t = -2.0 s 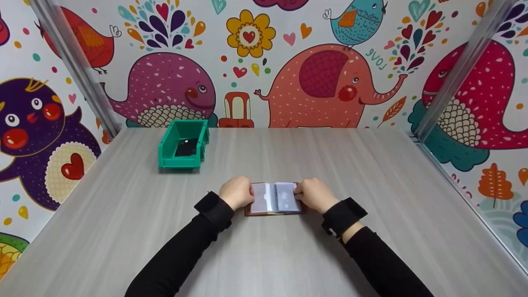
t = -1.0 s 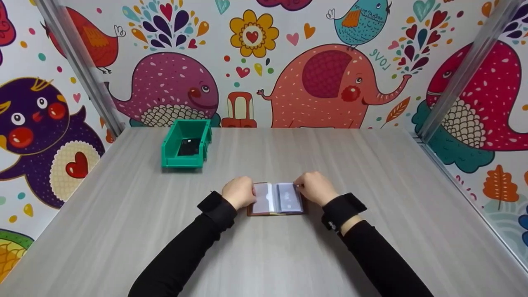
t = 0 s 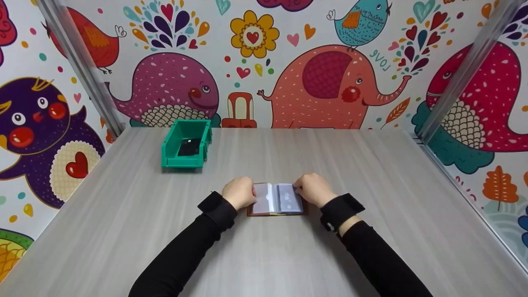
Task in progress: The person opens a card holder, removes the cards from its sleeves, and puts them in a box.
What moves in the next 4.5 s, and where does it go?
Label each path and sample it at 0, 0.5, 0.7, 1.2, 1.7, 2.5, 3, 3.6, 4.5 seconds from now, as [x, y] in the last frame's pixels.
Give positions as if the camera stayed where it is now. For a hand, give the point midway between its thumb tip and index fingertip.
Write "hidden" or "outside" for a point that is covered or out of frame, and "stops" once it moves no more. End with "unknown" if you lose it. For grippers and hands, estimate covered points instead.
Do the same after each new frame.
left hand: [251, 203] [252, 203] [251, 203] [252, 203] [252, 203] [253, 202] [267, 194] [279, 205] [273, 208]
right hand: [295, 192] [295, 194] [295, 196] [294, 200] [290, 202] stops

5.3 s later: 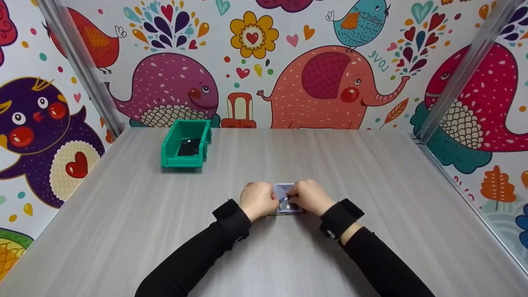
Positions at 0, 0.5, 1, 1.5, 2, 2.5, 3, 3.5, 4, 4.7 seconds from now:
left hand: [269, 204] [267, 203] [252, 200] [250, 203] [250, 205] [250, 205] [248, 205] [250, 202] [265, 199] [270, 203]

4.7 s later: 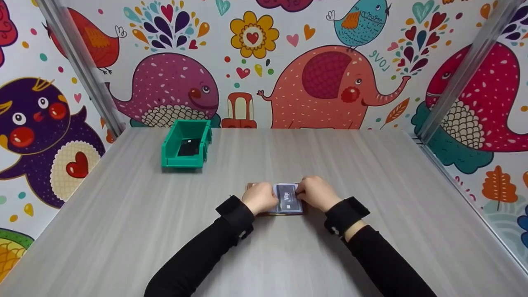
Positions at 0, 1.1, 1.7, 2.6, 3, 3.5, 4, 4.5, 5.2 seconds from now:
black VIP card: [287, 197] [287, 197] [287, 197] [287, 197] [286, 197] [281, 196] [276, 195] [265, 191] [237, 166]
left hand: [270, 203] [276, 203] [276, 203] [276, 202] [276, 202] [271, 203] [265, 201] [252, 196] [223, 175]

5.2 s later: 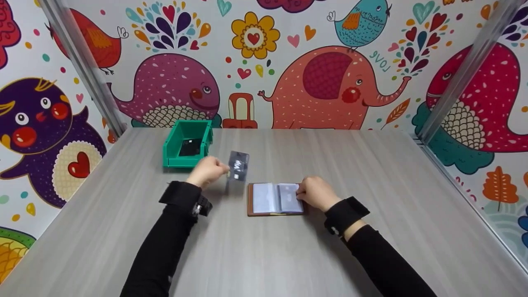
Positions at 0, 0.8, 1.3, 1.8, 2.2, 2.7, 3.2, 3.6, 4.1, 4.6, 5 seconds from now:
black VIP card: [238, 166] [198, 138] [190, 138] [186, 140] [187, 139] [191, 146] stops
left hand: [224, 175] [187, 150] [180, 150] [176, 150] [178, 149] [182, 149] [183, 150] [189, 152] [207, 157] [231, 168] [246, 181]

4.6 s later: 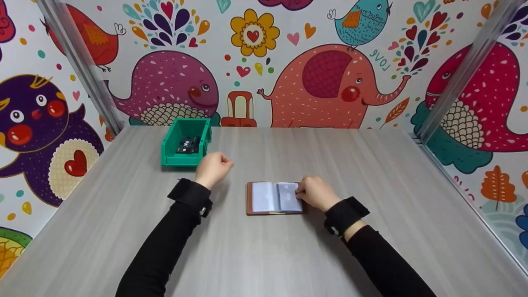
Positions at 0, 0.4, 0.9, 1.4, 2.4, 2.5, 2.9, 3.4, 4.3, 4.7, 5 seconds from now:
left hand: [230, 167] [245, 180] [252, 194] [251, 200] stops

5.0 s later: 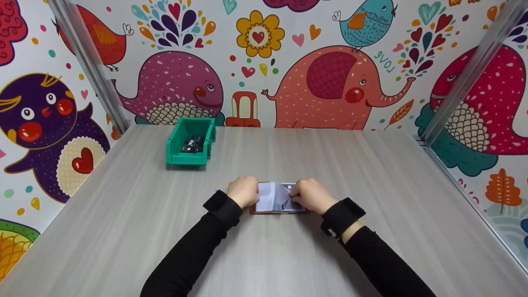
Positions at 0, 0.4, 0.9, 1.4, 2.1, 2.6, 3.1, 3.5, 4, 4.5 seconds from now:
left hand: [255, 200] [256, 199] [254, 200] [280, 196] [282, 205] [280, 205] [278, 203] [278, 203] [275, 203] [262, 200]

